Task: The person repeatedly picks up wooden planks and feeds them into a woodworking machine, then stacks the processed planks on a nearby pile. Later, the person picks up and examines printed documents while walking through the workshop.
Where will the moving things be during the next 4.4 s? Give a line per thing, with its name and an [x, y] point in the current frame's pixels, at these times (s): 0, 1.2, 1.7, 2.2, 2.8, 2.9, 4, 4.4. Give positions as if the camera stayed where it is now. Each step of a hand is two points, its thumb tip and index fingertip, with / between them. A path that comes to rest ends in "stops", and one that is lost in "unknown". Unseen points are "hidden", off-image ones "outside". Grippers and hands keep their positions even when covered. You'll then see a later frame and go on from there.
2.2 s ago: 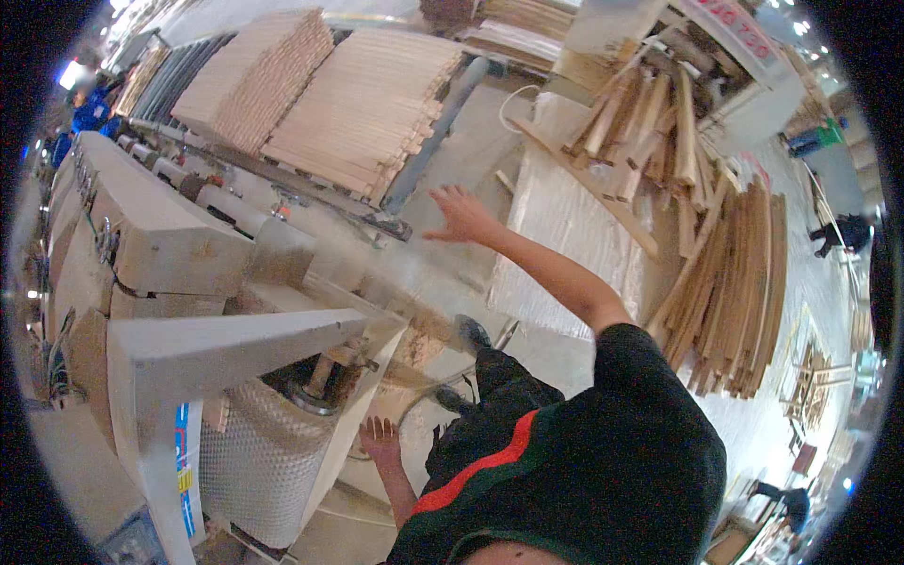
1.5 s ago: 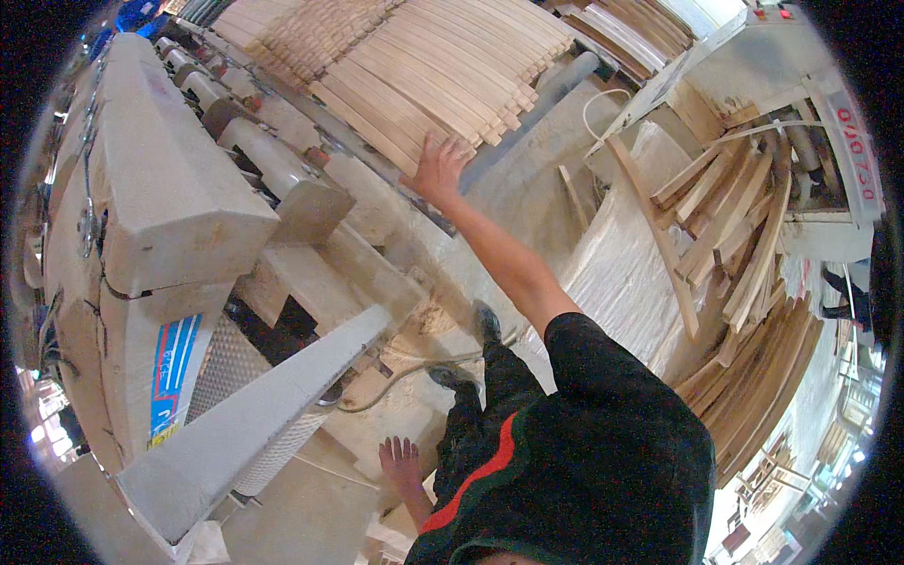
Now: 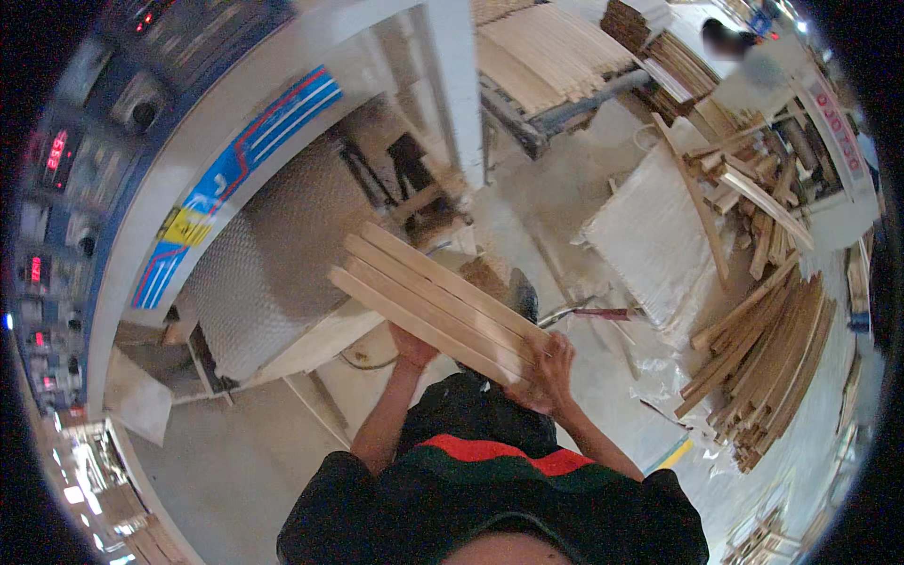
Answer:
bundle of short pale wooden planks: [441, 308] [294, 250] [300, 235] [295, 225] [295, 225] [295, 225] [295, 225] hidden
bundle of short pale wooden planks: [529, 57] [529, 57] [529, 57] [529, 57] [529, 57] [528, 56] [528, 79] [543, 113]
left hand: [390, 307]/[422, 288] [317, 312]/[330, 292] [312, 292]/[322, 276] [336, 303]/[353, 294] [429, 274]/[439, 278] [428, 275]/[438, 280] [476, 239]/[478, 246] [496, 186]/[515, 192]
right hand: [511, 389]/[532, 334] [336, 298]/[354, 262] [344, 271]/[347, 248] [414, 278]/[420, 271] [544, 109]/[572, 93] [543, 104]/[572, 87] [525, 122]/[558, 99] [537, 170]/[574, 145]

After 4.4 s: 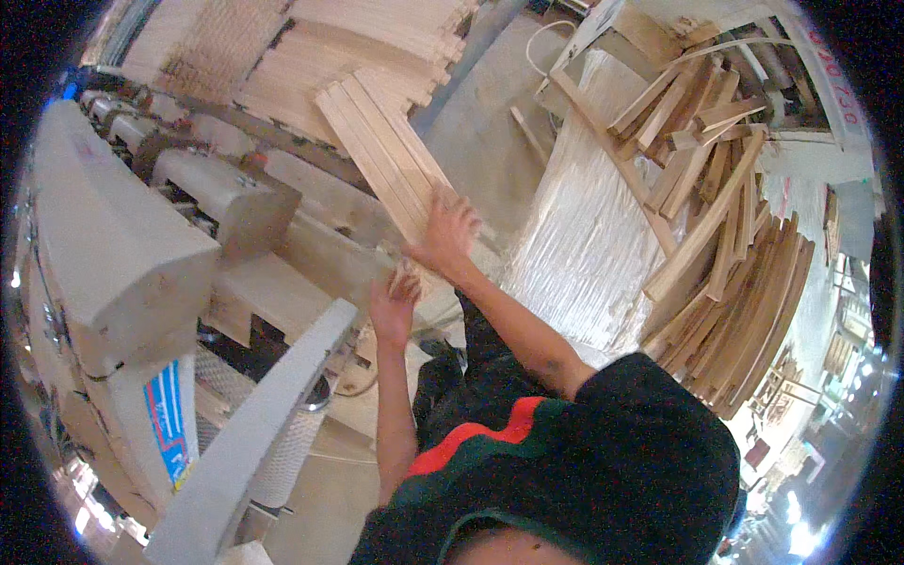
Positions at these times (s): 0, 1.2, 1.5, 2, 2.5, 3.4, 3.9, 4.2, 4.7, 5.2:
bundle of short pale wooden planks: [386, 158] [284, 436] [270, 442] [251, 431] [248, 422] [224, 408] stops
left hand: [373, 285]/[398, 270] [312, 473]/[321, 439] [322, 477]/[322, 448] [300, 458]/[301, 433] [294, 448]/[294, 426] [304, 441]/[310, 428] [355, 410]/[360, 405] [355, 410]/[362, 402] [364, 432]/[369, 423] [381, 415]/[383, 405]
right hand: [409, 251]/[445, 185] [345, 481]/[329, 452] [324, 479]/[309, 456] [307, 473]/[298, 451] [313, 458]/[304, 438] [369, 430]/[365, 413] [445, 380]/[450, 367] [436, 342]/[443, 326] [404, 80]/[450, 32] [392, 51]/[444, 13]

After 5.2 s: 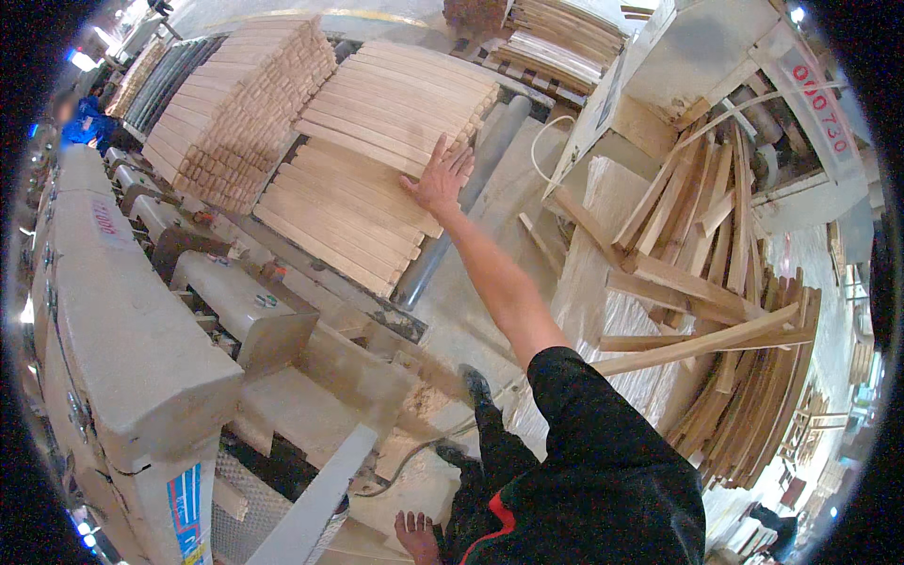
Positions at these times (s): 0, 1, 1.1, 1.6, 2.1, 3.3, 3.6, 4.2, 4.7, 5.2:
bundle of short pale wooden planks: [370, 138] [372, 162] [397, 199] [497, 473] [339, 545] [269, 509] [247, 508] stops
long curved wooden slat: hidden hidden hidden hidden hidden [643, 315] [643, 315] [643, 315] [643, 315] [578, 321]
left hand: [398, 522]/[400, 512] [404, 502]/[405, 491] [408, 470]/[415, 458] [435, 456]/[473, 433] [324, 559]/[338, 529] [302, 530]/[301, 506] [316, 541]/[326, 528] [402, 518]/[406, 512] [396, 514]/[397, 506] [399, 492]/[400, 484]
right hand: [404, 177]/[452, 136] [403, 232]/[433, 180] [417, 278]/[456, 224] [526, 523]/[558, 492] outside/[402, 563] [322, 549]/[320, 532] [386, 542]/[382, 526] [477, 439]/[484, 428] [510, 256]/[513, 263] [499, 328]/[493, 335]

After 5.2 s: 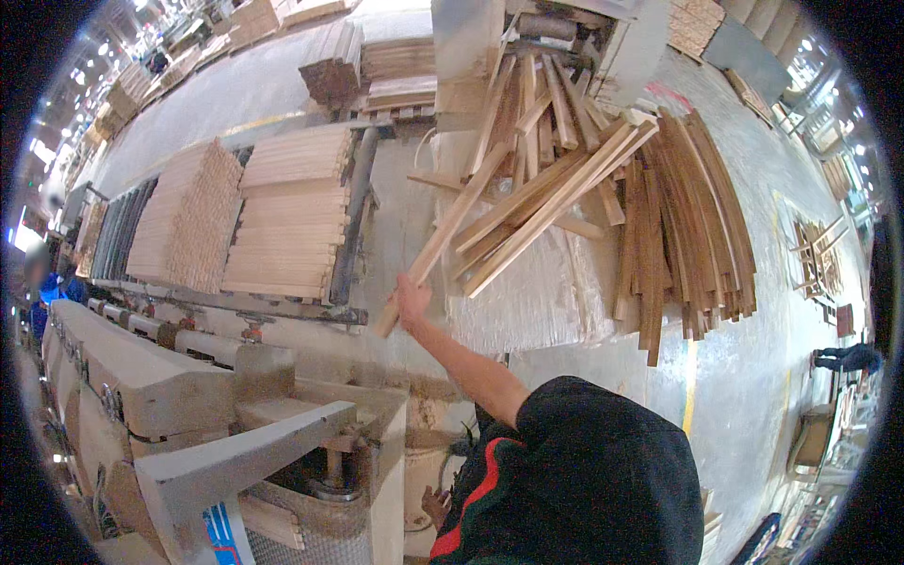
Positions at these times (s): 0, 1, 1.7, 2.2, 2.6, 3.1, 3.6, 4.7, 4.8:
long curved wooden slat: [445, 233] [645, 269] hidden hidden hidden hidden hidden hidden hidden
bundle of short pale wooden planks: [291, 174] [291, 174] [291, 174] [295, 179] [286, 175] [331, 219] [404, 312] [348, 541] [336, 541]
left hand: [427, 485]/[428, 481] [402, 469]/[410, 463] [450, 510]/[456, 511] [453, 511]/[458, 511] [453, 509]/[457, 509] [372, 367]/[384, 354] [370, 339]/[392, 297] [373, 561]/[365, 535] [377, 564]/[368, 539]
right hand: [403, 274]/[404, 283] [621, 237]/[658, 237] [323, 187]/[339, 149] [322, 182]/[340, 144] [315, 194]/[323, 154] [357, 273]/[370, 223] [472, 398]/[479, 337] outside/[393, 534] outside/[376, 537]

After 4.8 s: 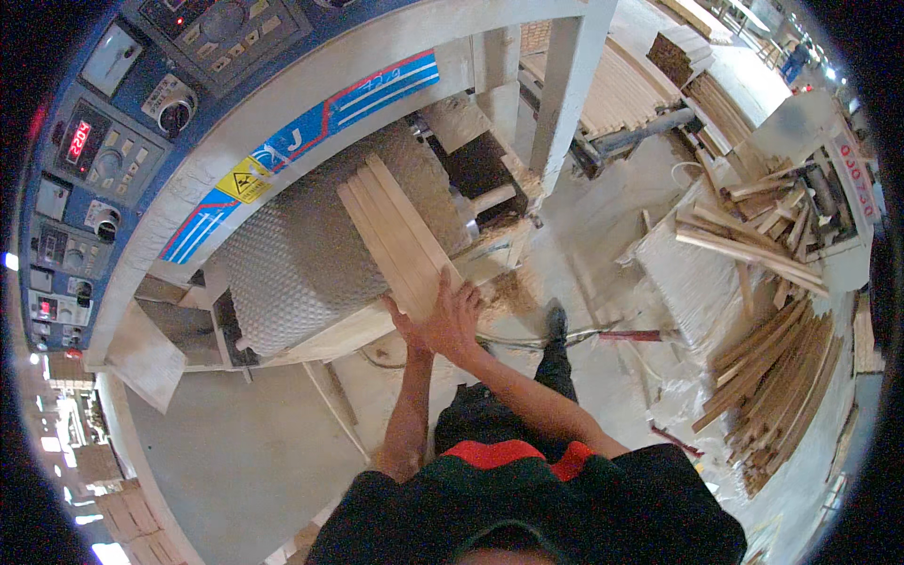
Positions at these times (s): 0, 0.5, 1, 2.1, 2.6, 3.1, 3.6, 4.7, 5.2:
bundle of short pale wooden planks: [398, 240] [372, 213] [365, 214] [355, 176] [355, 176] [355, 176] [355, 176] hidden hidden
bundle of short pale wooden planks: [645, 67] [645, 67] [645, 67] [645, 67] [645, 67] [641, 66] [623, 81] [609, 93] [601, 95]
bundle of short pale wooden planks: hidden hidden hidden hidden [558, 101] [558, 101] [558, 101] [602, 77] [611, 55]
left hand: [385, 301]/[411, 277] [375, 290]/[398, 266] [404, 272]/[392, 256] [490, 275]/[503, 282] [526, 260]/[529, 271] [539, 281]/[535, 294] [581, 135]/[568, 139] [599, 143]/[588, 140] [602, 130]/[591, 131]
right hand: [407, 319]/[454, 267] [379, 281]/[415, 235] [406, 249]/[410, 228] [568, 254]/[570, 252] [642, 109]/[655, 106] [660, 96]/[674, 91] [629, 118]/[645, 118] [612, 133]/[630, 129] [614, 137]/[629, 128]

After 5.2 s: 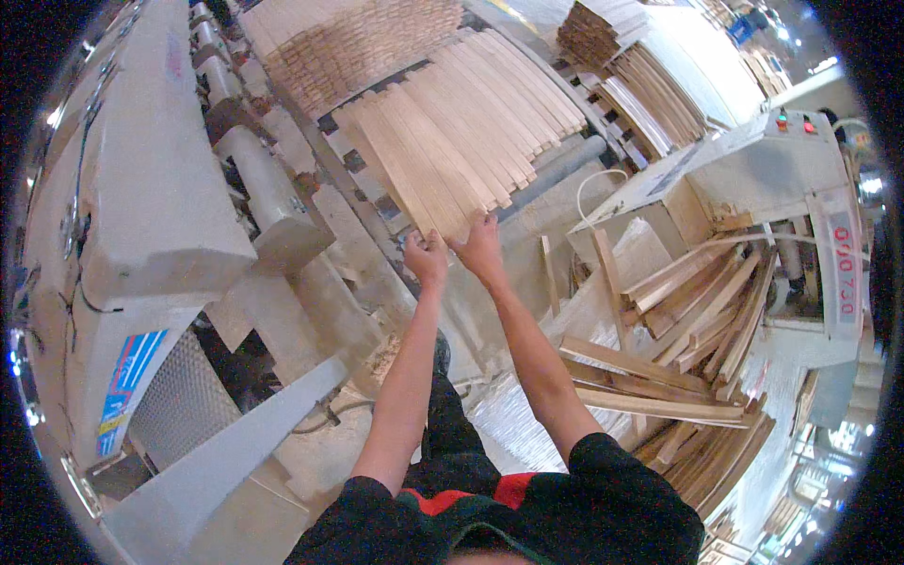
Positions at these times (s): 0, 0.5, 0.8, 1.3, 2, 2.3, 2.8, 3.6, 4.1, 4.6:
bundle of short pale wooden planks: [431, 167] [422, 176] [435, 236] [395, 497] [211, 426] [205, 415] [206, 405] [182, 376] stops
bundle of short pale wooden planks: [384, 169] [364, 281] stops
left hand: [432, 229]/[418, 229] [399, 247]/[405, 248] [389, 281]/[432, 282] [378, 476]/[421, 472] [248, 486]/[253, 469] [242, 476]/[246, 453] [237, 474]/[251, 443] [251, 457]/[266, 436] [286, 434]/[309, 424] [313, 420]/[335, 413]
right hand: [450, 240]/[477, 212] [428, 255]/[465, 205] [426, 334]/[473, 290] [451, 541]/[465, 529] [248, 487]/[248, 463] [234, 476]/[232, 451] [236, 464]/[238, 437] [241, 443]/[245, 421] [373, 484]/[380, 469] [399, 357]/[428, 332]

